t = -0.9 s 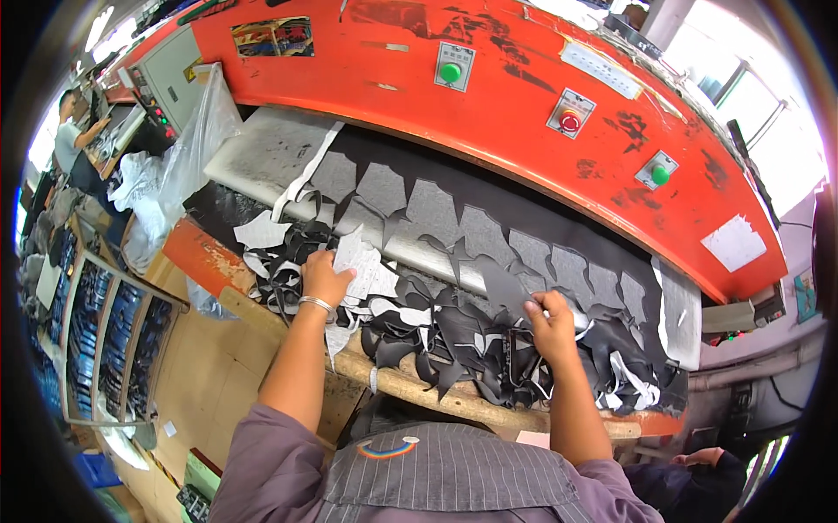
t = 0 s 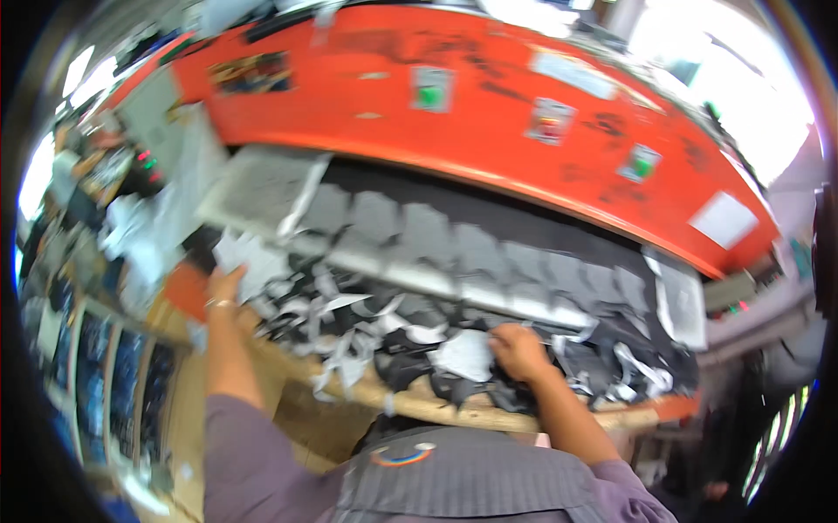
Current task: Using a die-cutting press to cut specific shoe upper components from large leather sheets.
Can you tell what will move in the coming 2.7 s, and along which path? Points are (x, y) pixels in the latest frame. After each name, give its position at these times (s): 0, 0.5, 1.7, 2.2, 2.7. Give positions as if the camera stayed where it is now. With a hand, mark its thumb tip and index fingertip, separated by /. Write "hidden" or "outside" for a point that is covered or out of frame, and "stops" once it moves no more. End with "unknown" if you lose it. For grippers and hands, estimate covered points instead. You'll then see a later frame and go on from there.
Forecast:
stack of white cut leather pieces: (251, 261) (242, 236) outside hidden hidden
grey cut leather piece: (463, 354) (466, 314) hidden hidden hidden
left hand: (255, 258)/(245, 250) (236, 238)/(231, 229) outside (287, 487)/(280, 476) (326, 431)/(324, 420)
right hand: (497, 342)/(499, 334) (488, 312)/(489, 305) (609, 252)/(615, 235) (662, 302)/(679, 294) (657, 308)/(672, 300)

